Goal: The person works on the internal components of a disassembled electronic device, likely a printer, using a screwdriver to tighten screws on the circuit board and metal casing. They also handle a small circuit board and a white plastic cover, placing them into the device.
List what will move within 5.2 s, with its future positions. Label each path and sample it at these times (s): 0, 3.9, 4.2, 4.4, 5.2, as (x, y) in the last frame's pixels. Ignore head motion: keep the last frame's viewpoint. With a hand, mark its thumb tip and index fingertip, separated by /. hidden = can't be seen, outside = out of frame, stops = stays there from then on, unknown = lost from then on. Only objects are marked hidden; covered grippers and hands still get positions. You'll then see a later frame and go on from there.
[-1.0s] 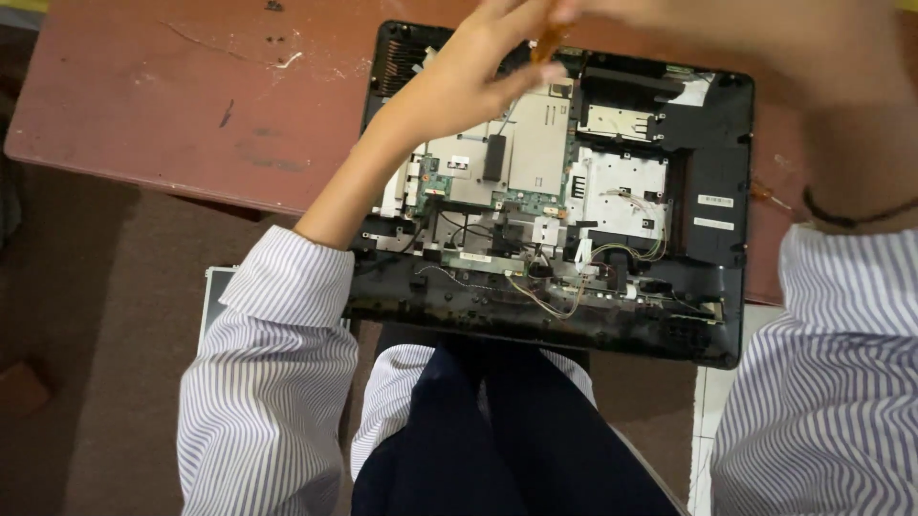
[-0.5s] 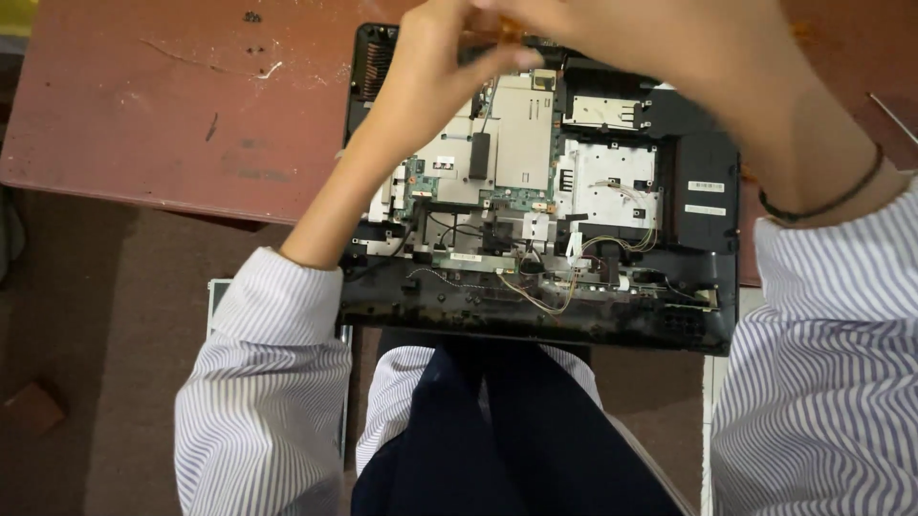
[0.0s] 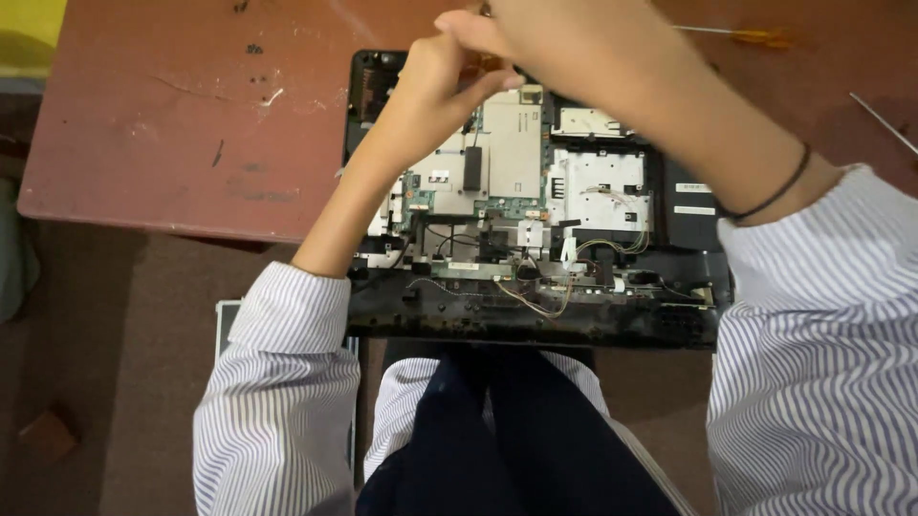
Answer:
open black computer chassis: (534, 202) (534, 202) (534, 202) (534, 202) (498, 208)
silver optical drive: hidden (225, 214) (600, 295) (677, 325) (699, 274)
large orange-handled screwdriver: (486, 79) (904, 191) stops
left hand: (517, 73)/(497, 67) (299, 305)/(262, 320) (593, 368)/(572, 330) (582, 384)/(592, 352) (317, 270)/(322, 305)
right hand: (483, 34)/(529, 40) (764, 306)/(749, 291) (601, 359)/(615, 333) (709, 377)/(720, 355) (754, 300)/(743, 272)

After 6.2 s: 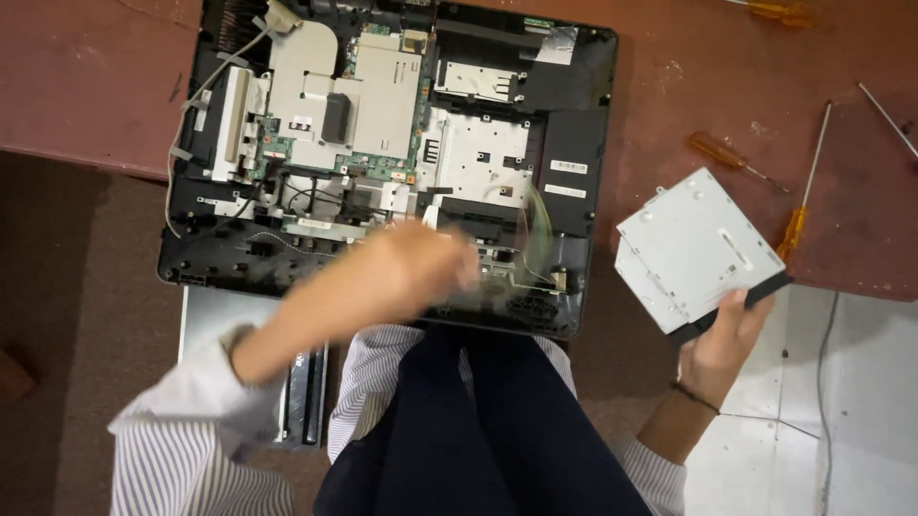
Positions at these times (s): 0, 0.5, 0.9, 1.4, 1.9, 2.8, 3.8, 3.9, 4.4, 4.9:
open black computer chassis: (390, 165) (390, 165) (414, 165) (431, 171) (401, 177) (403, 165) (433, 150) (441, 166) (432, 171) (418, 165)
silver optical drive: (700, 254) (653, 227) (638, 221) (652, 237) (627, 196) (527, 139) (491, 139) stops
bundle of thin colored wires: (534, 222) (391, 296) (441, 306) stops
left hand: (464, 259)/(465, 276) (419, 363)/(473, 349) (188, 184)/(166, 164) (222, 195)/(202, 160) (200, 204)/(189, 162) (204, 197)/(182, 146) (220, 177)/(187, 135) (242, 172)/(195, 132) (449, 161)/(458, 150) (460, 188)/(444, 150)
right hand: (742, 291)/(757, 256) (708, 240)/(714, 214) (697, 241)/(702, 220) (727, 255)/(711, 260) (683, 225)/(686, 213) (626, 158)/(616, 152) (608, 177)/(603, 174) (602, 173)/(601, 166) (627, 194)/(630, 182) (608, 182)/(609, 168)

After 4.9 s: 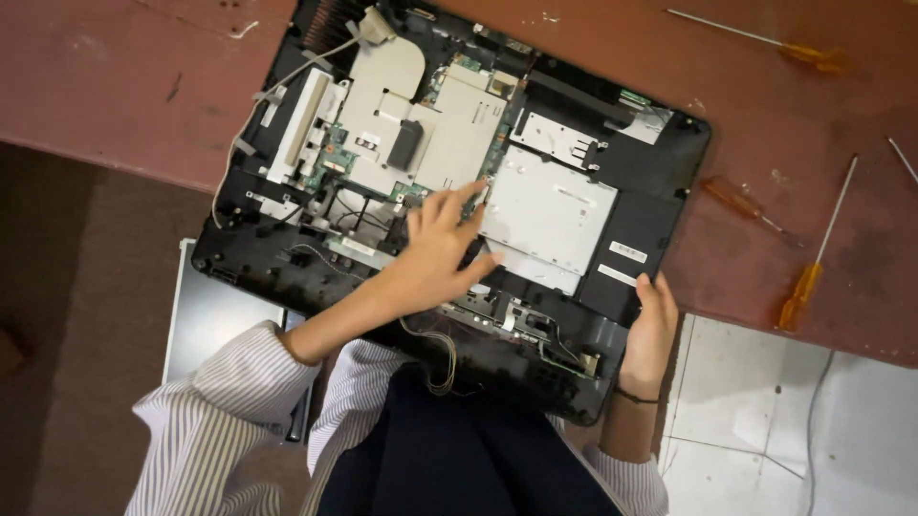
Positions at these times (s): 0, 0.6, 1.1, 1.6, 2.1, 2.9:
open black computer chassis: (453, 193) (436, 188) (445, 190) (435, 185) (437, 184) (478, 208)
left hand: (496, 253)/(487, 207) (460, 198)/(484, 174) (478, 233)/(481, 209) (369, 153)/(377, 136) (226, 134)/(233, 99) outside
right hand: (645, 275)/(649, 258) (629, 276)/(634, 243) (636, 279)/(634, 258) (622, 288)/(623, 250) (639, 276)/(641, 292) (746, 340)/(752, 330)

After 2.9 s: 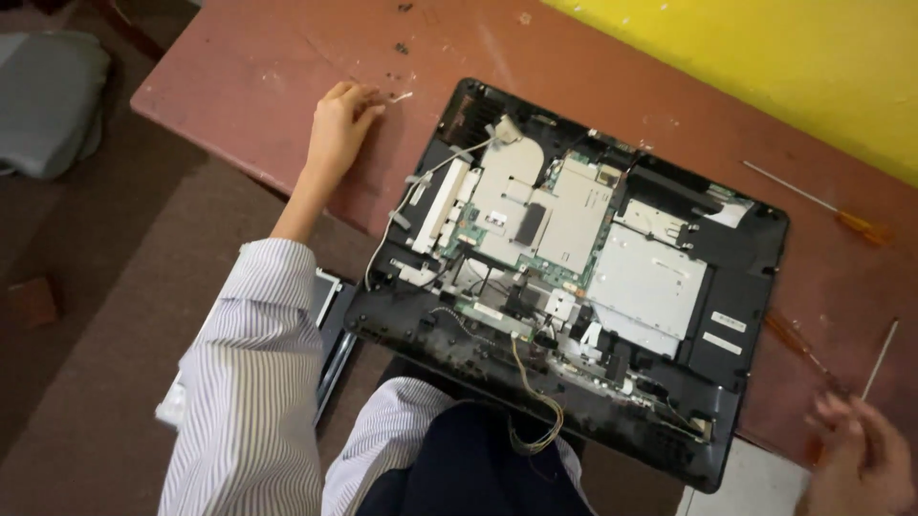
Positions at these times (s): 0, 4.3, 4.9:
large orange-handled screwdriver: (865, 391) (765, 277) (717, 232)
left hand: (377, 106)/(377, 92) (619, 356)/(609, 281) (622, 368)/(603, 283)
right hand: (852, 407)/(854, 398) (893, 292)/(836, 266) (767, 206)/(800, 188)

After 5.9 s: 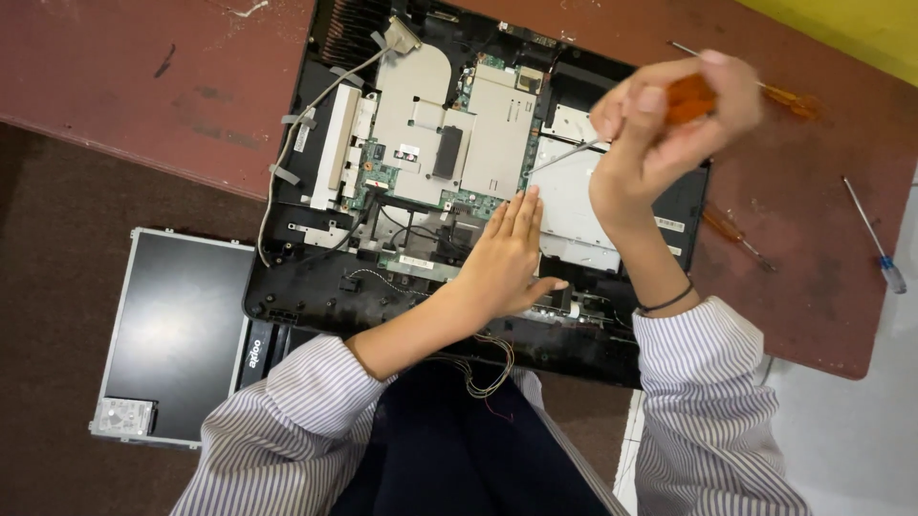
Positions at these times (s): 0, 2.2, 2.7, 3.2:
large orange-handled screwdriver: (624, 132) (612, 133) (640, 103) (658, 89)
left hand: (567, 284)/(541, 204) (636, 135)/(678, 56) (646, 126)/(654, 92) (684, 117)/(673, 61)
right hand: (658, 85)/(698, 65) (677, 77)/(761, 146) unknown

